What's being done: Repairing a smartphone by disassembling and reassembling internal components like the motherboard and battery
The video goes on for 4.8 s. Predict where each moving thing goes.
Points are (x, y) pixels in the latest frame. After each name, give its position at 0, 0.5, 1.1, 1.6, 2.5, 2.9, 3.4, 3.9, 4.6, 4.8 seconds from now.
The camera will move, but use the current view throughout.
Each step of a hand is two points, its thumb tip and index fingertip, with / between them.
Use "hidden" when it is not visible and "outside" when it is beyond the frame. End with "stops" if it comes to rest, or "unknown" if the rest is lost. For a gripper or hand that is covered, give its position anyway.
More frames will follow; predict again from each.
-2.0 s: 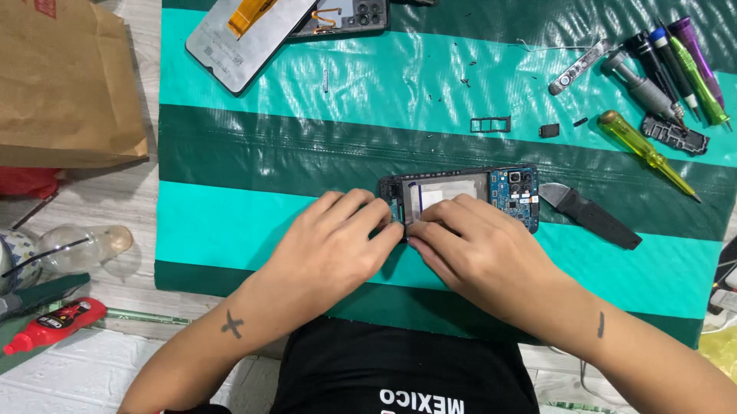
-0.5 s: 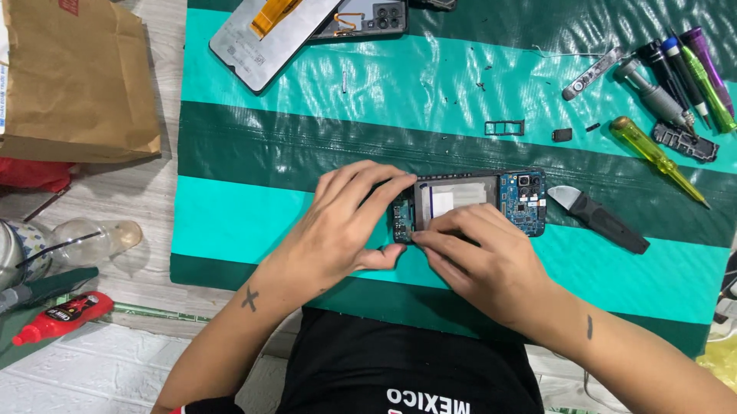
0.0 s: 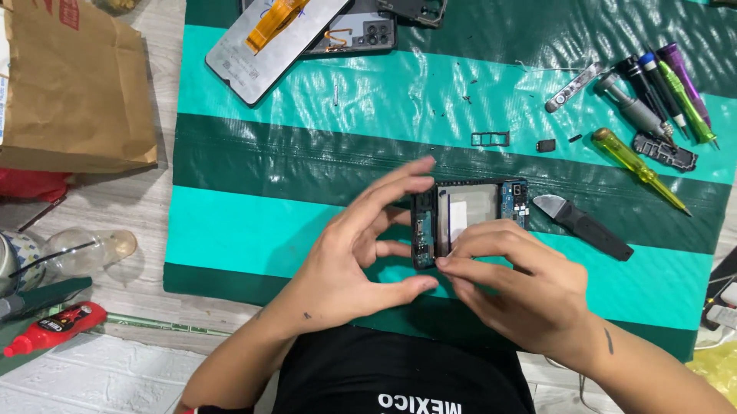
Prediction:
opened phone chassis with circuit boards: (470, 222) (471, 227) (470, 230) (469, 231) (465, 230) (466, 230) (468, 230) (474, 229) (519, 223) (521, 226)
left hand: (428, 294)/(430, 186) (447, 305)/(446, 183) (459, 317)/(454, 186) (461, 323)/(460, 190) (461, 321)/(456, 184) (462, 318)/(453, 182) (464, 320)/(455, 184) (454, 315)/(456, 186) (423, 296)/(426, 170) (423, 293)/(429, 164)
right hand: (452, 282)/(443, 265) (467, 294)/(456, 283) (473, 298)/(469, 292) (478, 298)/(475, 286) (477, 296)/(469, 285) (475, 300)/(472, 286) (472, 299)/(468, 287) (467, 298)/(453, 287) (470, 294)/(460, 278) (468, 294)/(458, 283)

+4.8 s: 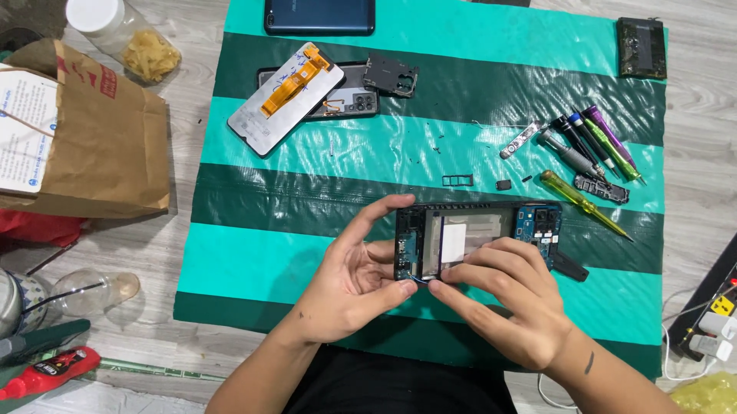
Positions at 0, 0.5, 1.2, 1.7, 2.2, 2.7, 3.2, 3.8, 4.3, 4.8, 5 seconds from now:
opened phone chassis with circuit boards: (477, 239) (478, 237) (476, 230) (479, 226) (472, 220) (466, 231) (476, 237) (482, 234) (482, 237) (473, 238) (475, 238)
left hand: (408, 296)/(408, 197) (409, 277)/(406, 196) (418, 276)/(409, 199) (413, 275)/(402, 194) (394, 266)/(382, 180) (385, 267)/(381, 174) (392, 273)/(400, 178) (399, 286)/(414, 175) (405, 281)/(417, 179) (395, 270)/(409, 180) (398, 279)/(410, 179)
right hand: (443, 297)/(435, 287) (449, 293)/(437, 276) (449, 288)/(439, 273) (450, 286)/(442, 267) (485, 257)/(489, 259) (479, 267)/(490, 270) (457, 276)/(475, 274) (465, 284)/(430, 260) (467, 284)/(423, 262) (466, 273)/(428, 255) (464, 271)/(454, 250)

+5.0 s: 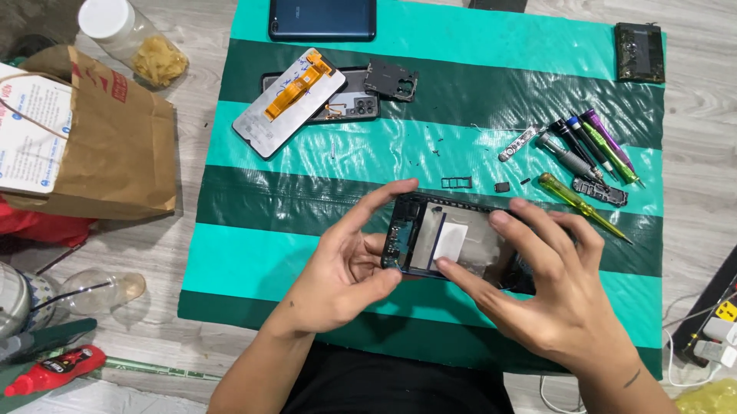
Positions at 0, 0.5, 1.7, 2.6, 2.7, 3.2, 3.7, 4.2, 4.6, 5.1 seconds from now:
opened phone chassis with circuit boards: (472, 241) (471, 243) (460, 234) (463, 232) (461, 232) (457, 229) (443, 233) (443, 244) stops
left hand: (397, 281)/(409, 184) (389, 284)/(407, 182) (407, 256)/(399, 166) (408, 257)/(396, 163) (406, 260)/(395, 164) (406, 258)/(390, 162) (428, 306)/(383, 237) (447, 326)/(392, 269) (457, 329)/(400, 262) (459, 319)/(403, 247)
right hand: (463, 275)/(452, 254) (465, 280)/(451, 260) (470, 279)/(482, 275) (473, 280)/(488, 276) (473, 282)/(488, 278) (476, 276)/(507, 275) (490, 258)/(506, 271) (493, 251)/(503, 264) (484, 257)/(517, 268) (478, 265)/(507, 263)

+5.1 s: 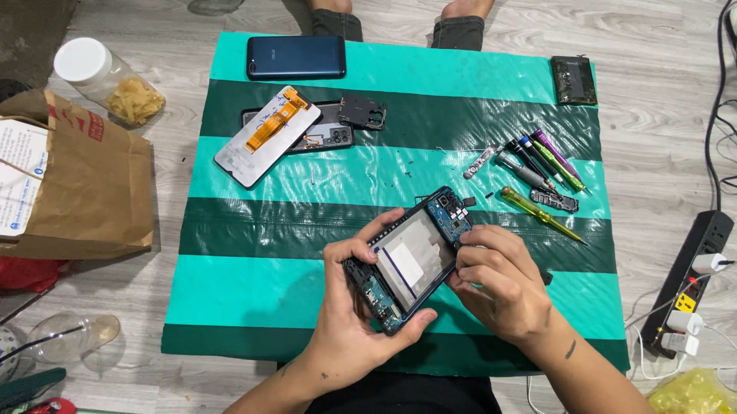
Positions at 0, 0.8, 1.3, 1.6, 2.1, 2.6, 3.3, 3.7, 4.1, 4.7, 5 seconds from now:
opened phone chassis with circuit boards: (411, 259) (410, 249) (408, 244) (409, 243) (404, 240) (417, 248) (432, 252) (435, 251) (435, 248) (409, 245) (411, 253)
left hand: (430, 321)/(376, 259) (435, 314)/(377, 261) (433, 308)/(379, 263) (429, 306)/(380, 266) (426, 301)/(380, 265) (426, 314)/(372, 251) (397, 302)/(372, 224) (390, 286)/(376, 218) (396, 291)/(375, 217) (418, 323)/(369, 261) (385, 314)/(355, 250)
right hand: (446, 275)/(469, 269) (424, 305)/(443, 293) (429, 323)/(443, 318) (427, 324)/(443, 323) (428, 325)/(434, 328) (469, 293)/(490, 299) (466, 279)/(484, 266) (464, 277)/(490, 271) (463, 271)/(486, 266) (444, 258)/(464, 168) (440, 257)/(456, 169)

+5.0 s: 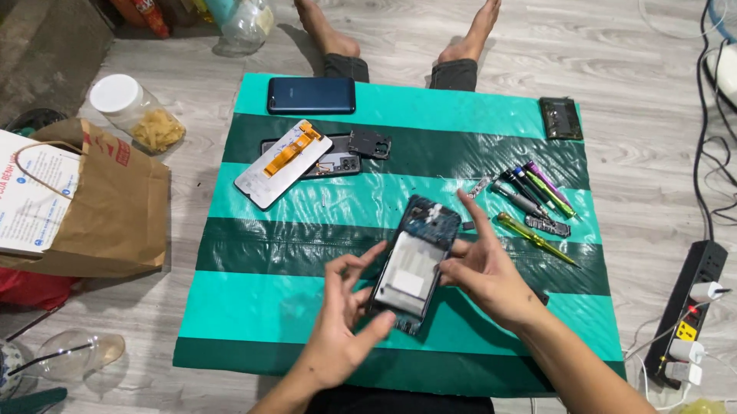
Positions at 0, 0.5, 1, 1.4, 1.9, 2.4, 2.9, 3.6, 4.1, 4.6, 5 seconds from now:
opened phone chassis with circuit boards: (415, 266) (371, 293) (382, 285) (371, 285) stops
display panel with orange flex cable: (283, 163) (283, 163) (283, 163) (283, 163) (283, 163) (283, 163) (281, 157) (373, 198) (398, 228) (392, 228) (382, 244)
left hand: (391, 323)/(363, 264) (348, 308)/(343, 251) (365, 299)/(354, 254) (352, 302)/(344, 257) (354, 292)/(340, 251) (326, 258)/(302, 250) (286, 186)/(262, 137) (362, 237)/(373, 162) (374, 251)/(377, 165) (374, 248)/(374, 163) (363, 265)/(358, 151)
right hand: (441, 271)/(455, 190) (442, 278)/(418, 234) (484, 273)/(473, 254) (494, 265)/(481, 247) (497, 288)/(477, 251) (459, 274)/(443, 244) (433, 233)/(424, 224) (437, 246)/(470, 163) (431, 244)/(428, 199) (423, 243)/(424, 239) (424, 262)/(426, 259)

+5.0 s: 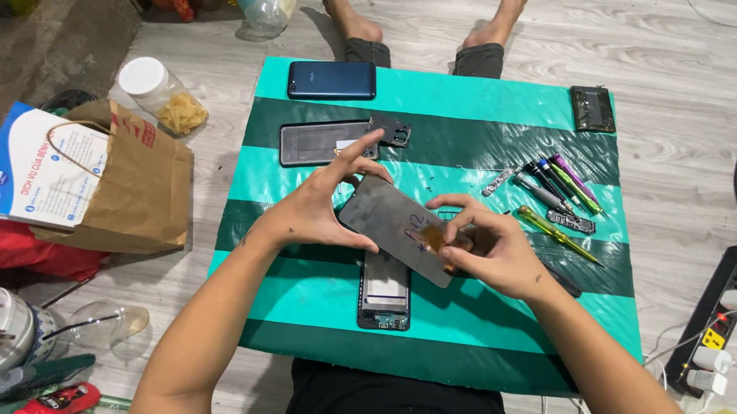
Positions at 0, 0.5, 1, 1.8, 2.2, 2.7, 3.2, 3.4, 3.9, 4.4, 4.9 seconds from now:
opened phone chassis with circuit boards: (385, 277) (385, 277) (384, 272) (388, 287) (373, 271) (328, 252) (323, 232) (322, 227) (323, 225) (343, 216) (371, 230)
display panel with orange flex cable: (400, 230) (423, 247) (471, 185) (452, 234) (461, 210) (445, 267) (432, 229) (435, 219) (446, 199) (422, 251) (410, 252)
left hand: (380, 250)/(379, 134) (392, 263)/(409, 162) (353, 233)/(402, 225) (358, 303)/(399, 261) (354, 300)/(377, 238) (317, 284)/(322, 224) (319, 259)/(315, 208) (318, 255)/(314, 203) (319, 253)/(317, 202) (333, 254)/(343, 190) (350, 259)/(372, 196)
right hand: (442, 251)/(444, 248) (442, 259)/(436, 263) (480, 208)/(482, 201) (464, 235)/(470, 239) (472, 214)/(486, 215) (455, 256)/(454, 261) (440, 229)/(449, 226) (447, 218)/(457, 218) (451, 208)/(462, 195) (427, 249)/(432, 249) (425, 248)/(418, 256)

